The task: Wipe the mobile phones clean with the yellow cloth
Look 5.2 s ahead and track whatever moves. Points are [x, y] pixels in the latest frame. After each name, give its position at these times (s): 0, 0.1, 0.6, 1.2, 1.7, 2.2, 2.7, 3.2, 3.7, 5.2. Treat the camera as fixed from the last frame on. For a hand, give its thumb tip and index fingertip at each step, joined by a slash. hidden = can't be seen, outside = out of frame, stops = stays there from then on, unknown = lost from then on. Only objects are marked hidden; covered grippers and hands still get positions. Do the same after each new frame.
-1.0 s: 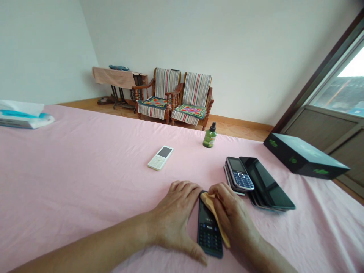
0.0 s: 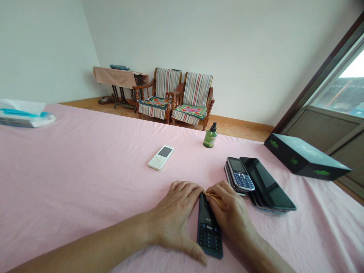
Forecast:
yellow cloth: [209, 196] [209, 197] [202, 206] [202, 201] [202, 203] [204, 203] [204, 226] [203, 193] [208, 207] [209, 194]
left hand: [211, 269]/[208, 197] [210, 270]/[207, 198] [209, 270]/[207, 196] [211, 269]/[209, 196] [212, 271]/[208, 197] [209, 270]/[208, 196] [208, 271]/[206, 194] [213, 268]/[205, 197] [213, 263]/[205, 236] [217, 269]/[210, 234]
right hand: [209, 195]/[207, 204] [210, 197]/[206, 207] [211, 210]/[200, 214] [211, 203]/[200, 206] [211, 207]/[199, 210] [212, 207]/[202, 211] [215, 229]/[202, 237] [210, 195]/[198, 194] [214, 209]/[203, 215] [218, 199]/[208, 203]

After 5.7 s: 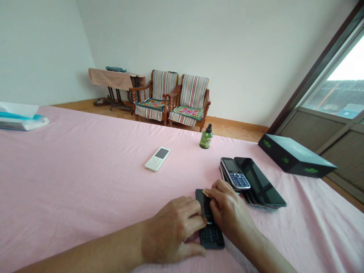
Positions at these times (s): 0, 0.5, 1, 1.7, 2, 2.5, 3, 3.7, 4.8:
yellow cloth: [206, 193] [206, 193] [206, 193] [207, 193] [207, 193] [216, 210] [213, 203] [216, 217] [208, 195]
left hand: [211, 265]/[207, 232] [211, 264]/[206, 231] [208, 264]/[206, 231] [210, 263]/[208, 230] [209, 263]/[209, 230] [213, 261]/[212, 226] [213, 262]/[211, 226] [215, 262]/[211, 227] [206, 257]/[208, 225]
right hand: [215, 199]/[203, 201] [215, 198]/[205, 200] [207, 199]/[201, 205] [214, 199]/[202, 199] [215, 199]/[204, 200] [224, 214]/[220, 229] [222, 209]/[214, 219] [224, 218]/[223, 236] [217, 198]/[207, 202]

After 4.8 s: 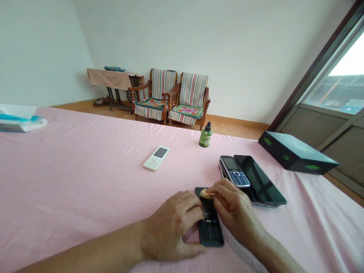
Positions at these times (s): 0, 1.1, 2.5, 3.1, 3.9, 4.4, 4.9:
yellow cloth: [207, 194] [217, 213] [259, 197] [213, 211] [205, 223] [206, 223] [208, 222]
left hand: [205, 256]/[207, 225] [205, 220]/[204, 194] [230, 157]/[222, 151] [210, 257]/[207, 177] [213, 262]/[208, 179] [212, 259]/[212, 183] [213, 260]/[212, 187]
right hand: [216, 196]/[206, 201] [224, 216]/[216, 221] [259, 197]/[252, 195] [222, 216]/[213, 221] [211, 227]/[205, 236] [208, 224]/[203, 235] [212, 226]/[207, 236]

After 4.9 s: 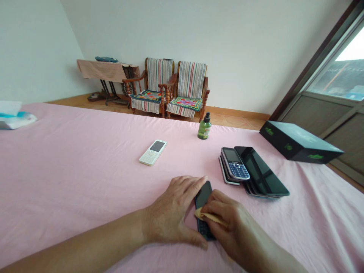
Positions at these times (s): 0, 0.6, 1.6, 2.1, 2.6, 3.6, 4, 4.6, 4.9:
yellow cloth: [207, 216] [206, 217] [207, 221] [206, 225] [214, 223] [215, 225] [215, 223] [219, 210] [216, 221]
right hand: [210, 220]/[206, 231] [212, 220]/[204, 227] [214, 226]/[206, 235] [207, 229]/[202, 238] [212, 224]/[206, 232] [211, 223]/[206, 232] [213, 221]/[209, 231] [219, 214]/[206, 210] [216, 225]/[206, 228]

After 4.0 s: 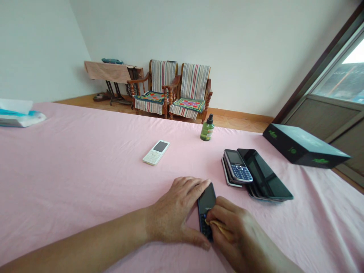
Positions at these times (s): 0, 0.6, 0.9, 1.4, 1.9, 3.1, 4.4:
yellow cloth: [217, 224] [222, 212] [218, 222] [212, 233] [213, 230] [209, 231] [234, 210]
black keypad phone: [206, 209] [208, 213] [207, 211] [206, 209] [206, 209] [205, 202] [214, 211]
left hand: [215, 254]/[213, 186] [215, 255]/[214, 186] [216, 255]/[214, 186] [214, 255]/[214, 186] [214, 254]/[214, 187] [214, 251]/[214, 188] [211, 245]/[212, 184]
right hand: [215, 223]/[211, 232] [221, 216]/[209, 211] [218, 227]/[208, 229] [214, 230]/[208, 238] [215, 228]/[208, 236] [210, 233]/[203, 236] [225, 209]/[220, 211]

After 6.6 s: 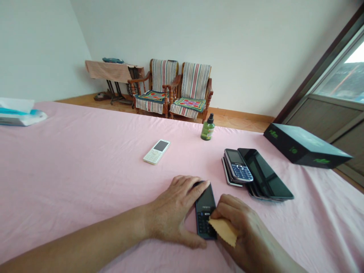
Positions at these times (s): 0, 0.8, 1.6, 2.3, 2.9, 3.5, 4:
yellow cloth: [224, 231] [216, 231] [226, 226] [230, 227] [228, 219] [231, 226] [225, 228]
right hand: [214, 226]/[210, 230] [211, 228]/[206, 232] [218, 222]/[215, 229] [221, 225]/[216, 230] [223, 219]/[217, 227] [222, 221]/[218, 228] [214, 223]/[213, 229]

